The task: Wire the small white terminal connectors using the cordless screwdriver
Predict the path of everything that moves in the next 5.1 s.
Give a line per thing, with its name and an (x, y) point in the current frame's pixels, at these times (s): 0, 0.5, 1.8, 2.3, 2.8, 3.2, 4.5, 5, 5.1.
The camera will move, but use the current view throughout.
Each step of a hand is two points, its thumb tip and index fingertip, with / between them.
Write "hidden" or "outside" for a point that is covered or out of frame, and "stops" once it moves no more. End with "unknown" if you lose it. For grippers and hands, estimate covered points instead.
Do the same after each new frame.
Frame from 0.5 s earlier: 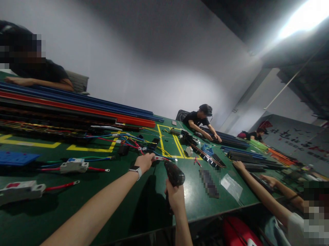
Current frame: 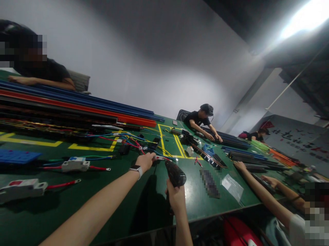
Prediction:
black cordless screwdriver: (176, 176) (175, 176) (175, 176) (175, 176) (175, 176) (174, 176) (184, 170) (184, 176) (183, 176)
right hand: (168, 178)/(168, 179) (167, 178)/(168, 180) (168, 178)/(169, 179) (168, 178)/(167, 181) (168, 178)/(168, 180) (167, 178)/(168, 179) (181, 170)/(185, 159) (183, 169)/(183, 158) (179, 162)/(179, 155)

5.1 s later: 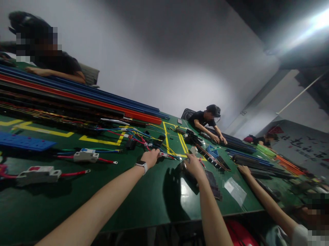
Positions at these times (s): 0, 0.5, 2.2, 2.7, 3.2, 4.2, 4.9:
white terminal connector with red wires: (163, 154) (164, 153) (162, 155) (162, 155) (162, 154) (162, 146) (163, 138)
long metal contact strip with white end: (102, 119) (102, 119) (102, 119) (93, 120) (93, 117) hidden hidden
left hand: (161, 154)/(158, 153) (160, 153)/(159, 152) (92, 140)/(92, 134) (110, 126)/(112, 126) (127, 138)/(131, 135) (143, 135)/(144, 135) (140, 133)/(142, 134)
right hand: (184, 162)/(184, 154) (171, 156)/(168, 153) (162, 156)/(165, 154) (161, 156)/(165, 154) (161, 155)/(164, 155) (160, 148)/(163, 147) (164, 138)/(165, 138)

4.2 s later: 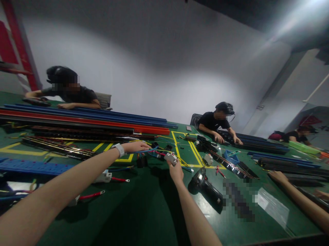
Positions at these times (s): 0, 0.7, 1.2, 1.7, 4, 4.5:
white terminal connector with red wires: (171, 158) (172, 150) (172, 151) (172, 151) (151, 148) (150, 149)
long metal contact strip with white end: hidden hidden hidden (98, 137) (59, 135) (45, 134)
wire harness with black block: (142, 161) (141, 161) (134, 174) stops
left hand: (150, 149)/(152, 149) (147, 149)/(149, 149) (145, 152)/(146, 154) (123, 143)/(123, 137) (90, 140)/(97, 136) (116, 154)/(119, 150)
right hand: (170, 160)/(173, 158) (172, 150)/(173, 149) unknown

